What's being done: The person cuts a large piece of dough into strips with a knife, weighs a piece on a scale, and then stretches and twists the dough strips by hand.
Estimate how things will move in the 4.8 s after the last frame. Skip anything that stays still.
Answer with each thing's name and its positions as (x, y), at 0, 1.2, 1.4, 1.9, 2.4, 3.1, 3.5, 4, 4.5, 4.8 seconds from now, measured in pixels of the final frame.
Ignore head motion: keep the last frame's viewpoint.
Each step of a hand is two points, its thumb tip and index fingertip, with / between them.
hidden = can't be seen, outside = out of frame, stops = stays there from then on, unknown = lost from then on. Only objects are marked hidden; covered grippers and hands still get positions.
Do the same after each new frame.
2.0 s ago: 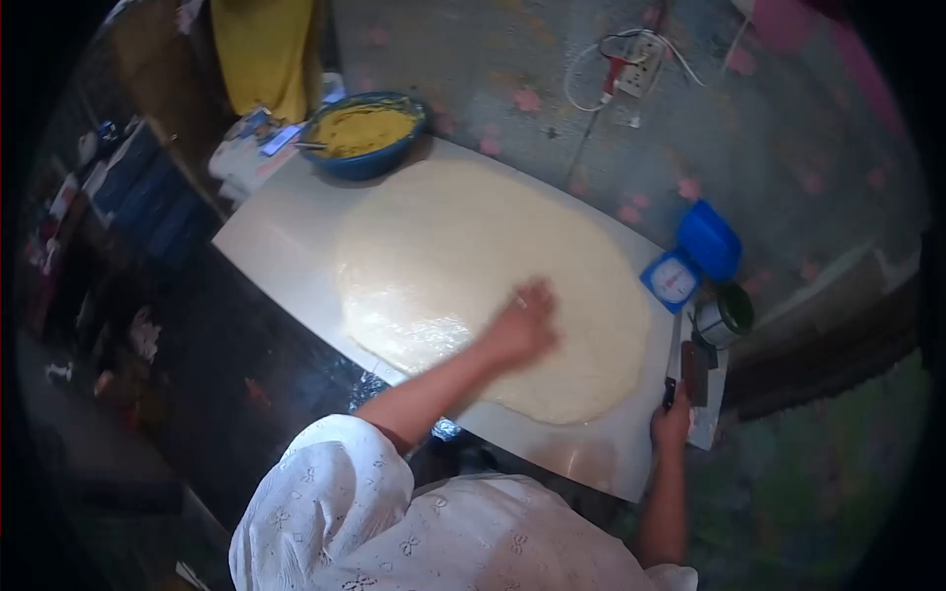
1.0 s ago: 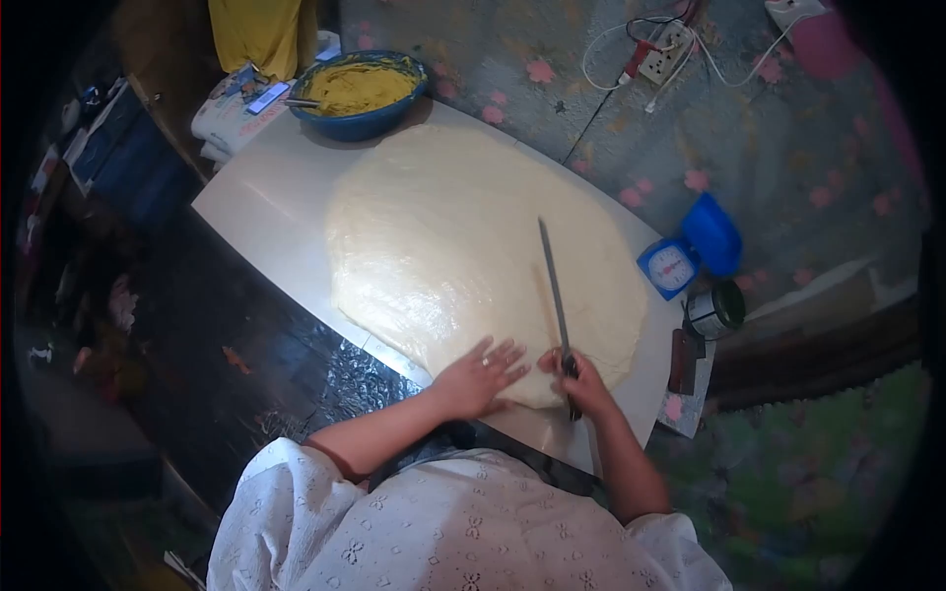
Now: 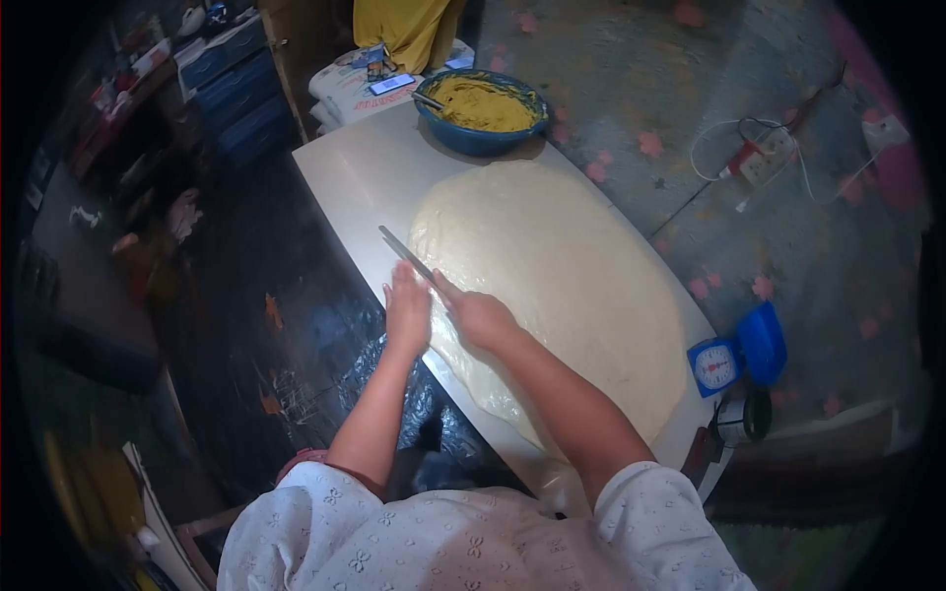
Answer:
long black-handled knife: (424, 272) (483, 334) (451, 302) (441, 302) (601, 480) (424, 234) (492, 312) (634, 519) (449, 210) (452, 225)
left hand: (430, 286)/(406, 263) (419, 307)/(405, 288) (443, 320)/(436, 296) (430, 319)/(419, 304) (430, 321)/(418, 299) (441, 263)/(418, 247) (450, 258)/(422, 246) (431, 243)/(416, 240) (454, 250)/(432, 230) (453, 232)/(434, 223)
right hand: (451, 305)/(438, 275) (523, 379)/(506, 344) (476, 343)/(463, 311) (480, 344)/(458, 310) (626, 521)/(615, 490) (453, 265)/(436, 234) (533, 355)/(507, 318) (656, 556)/(652, 527) (481, 249)/(463, 217) (487, 263)/(466, 234)

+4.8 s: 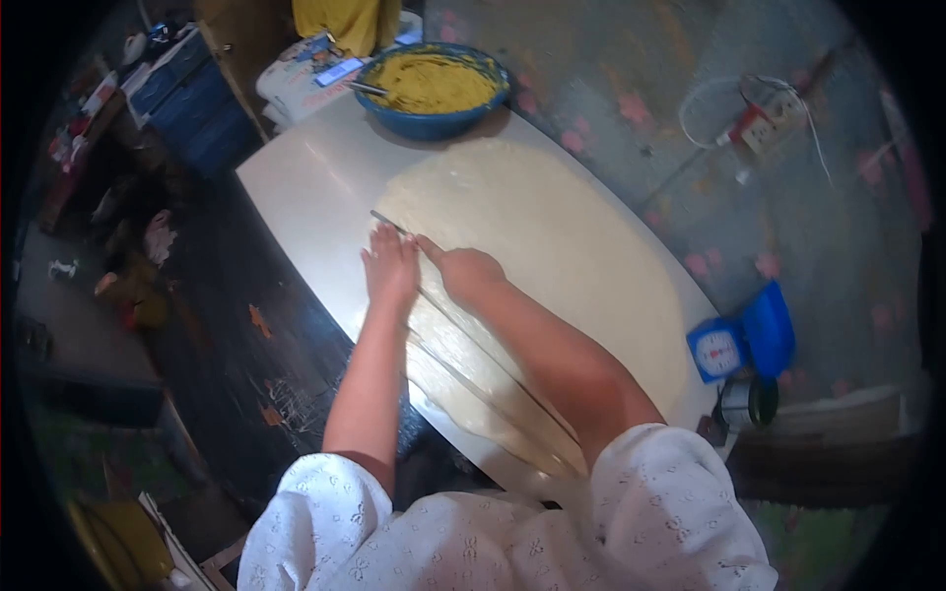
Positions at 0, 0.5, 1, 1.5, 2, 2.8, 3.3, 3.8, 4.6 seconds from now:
long black-handled knife: (405, 232) (640, 502) (553, 310) (420, 200) (654, 481) (424, 165) (593, 323) (691, 502) (455, 154)
left hand: (409, 239)/(389, 228) (407, 238)/(381, 223) (432, 232)/(407, 209) (422, 209)/(399, 200) (416, 208)/(393, 197) unknown
right hand: (451, 270)/(424, 238) (658, 543)/(650, 512) (587, 361)/(574, 321) (460, 225)/(432, 204) (669, 515)/(662, 485) (461, 193)/(435, 167) (632, 369)/(605, 333) (686, 536)/(693, 509) (493, 177)/(465, 156)

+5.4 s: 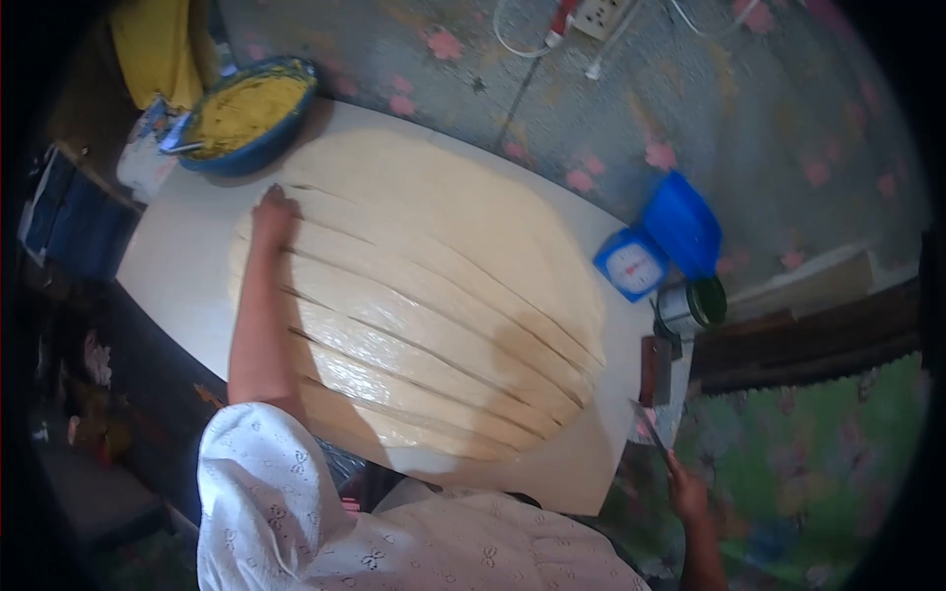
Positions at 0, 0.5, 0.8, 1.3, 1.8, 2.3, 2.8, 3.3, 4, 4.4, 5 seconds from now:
long black-handled knife: (659, 443) (364, 181) (324, 177) (524, 266) (655, 426) (411, 165) (420, 188) (623, 363) (409, 145) (449, 185) (625, 365)
left hand: (290, 204)/(285, 198) (309, 187)/(296, 170) (309, 184)/(296, 173) (302, 185)/(295, 179) (303, 187)/(305, 190) (350, 161)/(328, 144) (336, 165)/(324, 156) (322, 160)/(313, 156) (392, 157)/(371, 141) (372, 159)/(357, 147) (362, 160)/(349, 147)
right hand: (671, 479)/(670, 455) (387, 181)/(351, 166) (336, 161)/(306, 158) (568, 295)/(526, 260) (668, 457)/(669, 430) (441, 168)/(407, 146) (452, 191)/(419, 165) (658, 399)/(646, 367) (446, 148)/(420, 128) (490, 189)/(467, 168) (667, 402)/(657, 368)

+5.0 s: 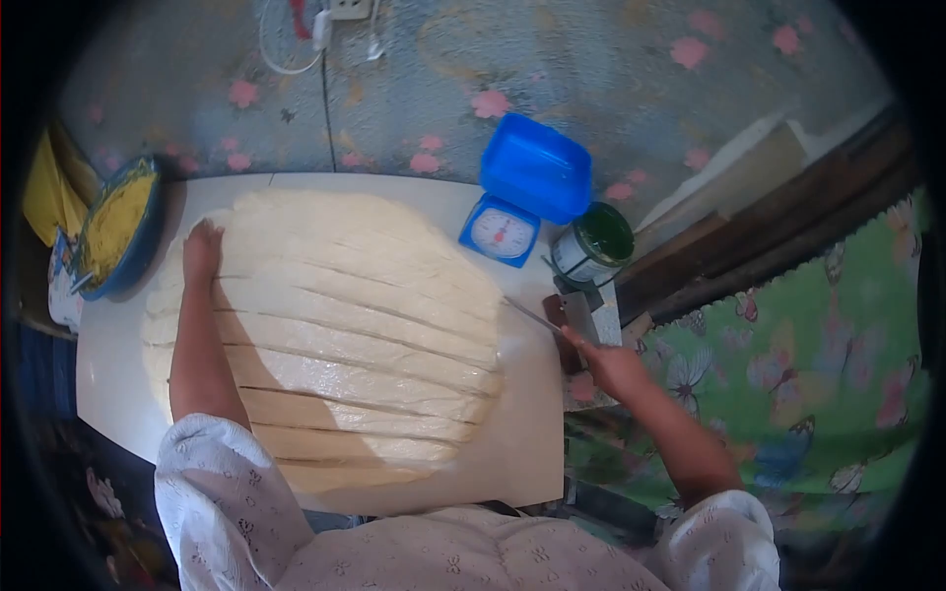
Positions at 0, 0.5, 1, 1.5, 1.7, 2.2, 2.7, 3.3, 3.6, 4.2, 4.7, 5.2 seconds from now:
long black-handled knife: (554, 327) (554, 389) (533, 344) stops
blue kitchen scale with tray: (522, 192) (522, 192) (522, 192) (525, 193) (529, 195) (529, 191) (529, 199) (527, 190) (471, 154) (109, 334) (97, 330) (99, 313)
left hand: (217, 230)/(205, 222) (325, 330)/(306, 291) (263, 514)/(243, 484) (342, 265)/(353, 245) (448, 146)/(468, 164) (499, 179)/(509, 187) (488, 183)/(491, 202) (515, 177)/(525, 194) (417, 154)/(445, 174) (88, 363)/(110, 349) (89, 362)/(104, 346) (108, 373)/(101, 346)
right hand: (594, 361)/(567, 330) (564, 418)/(569, 379) (516, 273)/(550, 231) (505, 231)/(538, 205) (516, 232)/(551, 208) (503, 228)/(527, 210) (539, 235)/(534, 223) (541, 215)/(549, 211) (487, 191)/(490, 181) (126, 364)/(139, 336) (106, 380)/(114, 343) (122, 424)/(114, 398)

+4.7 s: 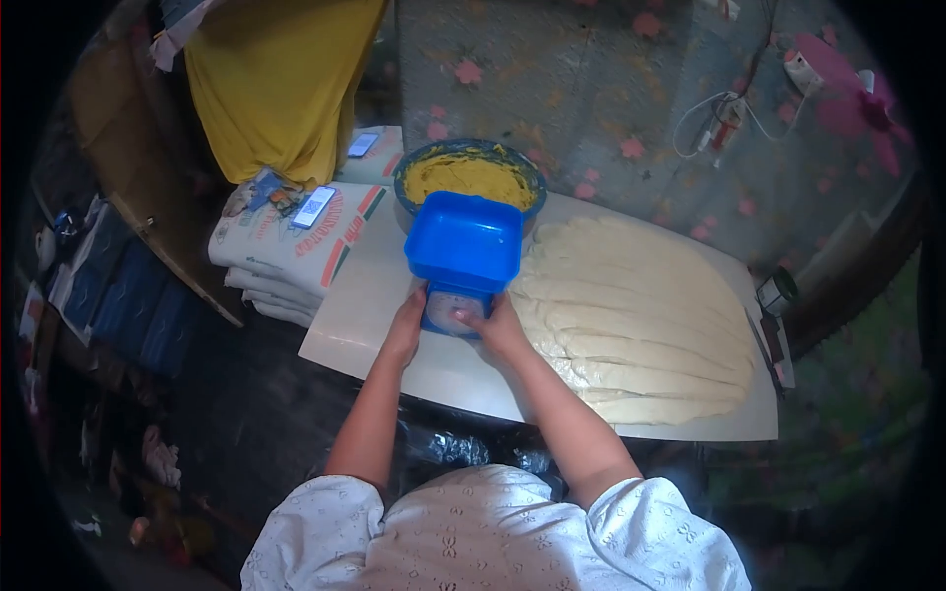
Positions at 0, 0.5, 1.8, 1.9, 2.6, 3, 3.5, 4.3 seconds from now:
strip of dough: (650, 411) (650, 411) (665, 409) (664, 411) (724, 404) (698, 410) (707, 406) (707, 406)
left hand: (419, 291)/(432, 286) (434, 315)/(422, 286) (630, 424)/(628, 397) (627, 426)/(623, 399) (685, 427)/(692, 396) (676, 439)/(685, 415) (690, 375)/(694, 351) (729, 354)/(725, 336)
right hand: (457, 316)/(481, 283) (502, 360)/(508, 329) (711, 426)/(717, 402) (712, 418)/(715, 402) (803, 376)/(799, 371) (758, 389)/(765, 375) (793, 294)/(803, 282) (768, 280)/(766, 276)

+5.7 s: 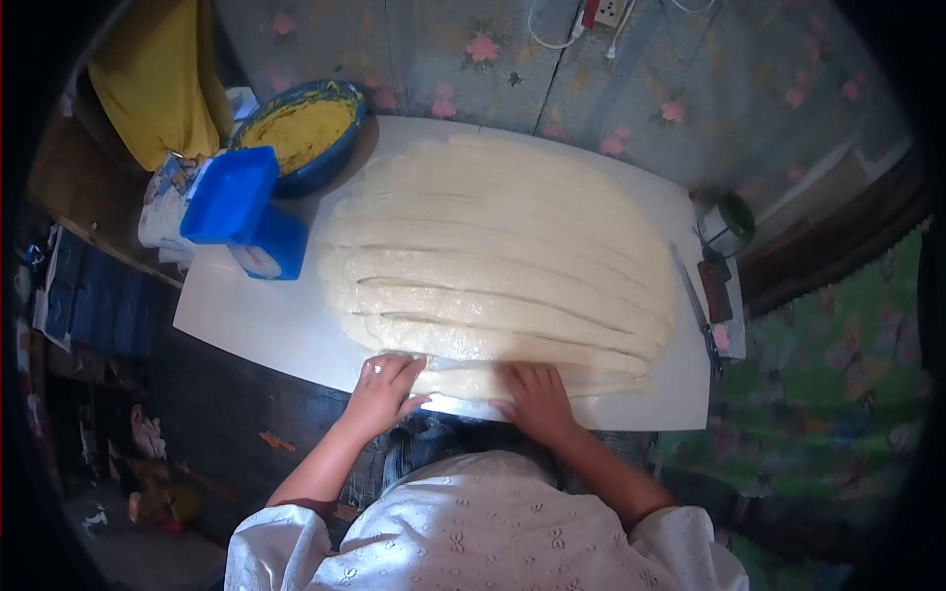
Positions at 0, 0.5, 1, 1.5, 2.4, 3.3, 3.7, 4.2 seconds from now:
strip of dough: (473, 384) (478, 372) (499, 378) (445, 380) (443, 335) (462, 351) (390, 342) (276, 286)
left hand: (426, 398)/(422, 365) (424, 387)/(425, 363) (409, 400)/(410, 378) (399, 401)/(397, 379) (348, 260)/(339, 237) (366, 364)/(365, 330) (309, 337)/(305, 318) (273, 332)/(255, 304)
right hand: (496, 402)/(501, 368) (521, 375)/(514, 366) (449, 394)/(438, 375) (451, 396)/(441, 375) (542, 388)/(541, 368) (637, 377)/(639, 369) (506, 337)/(500, 301) (401, 352)/(397, 330)

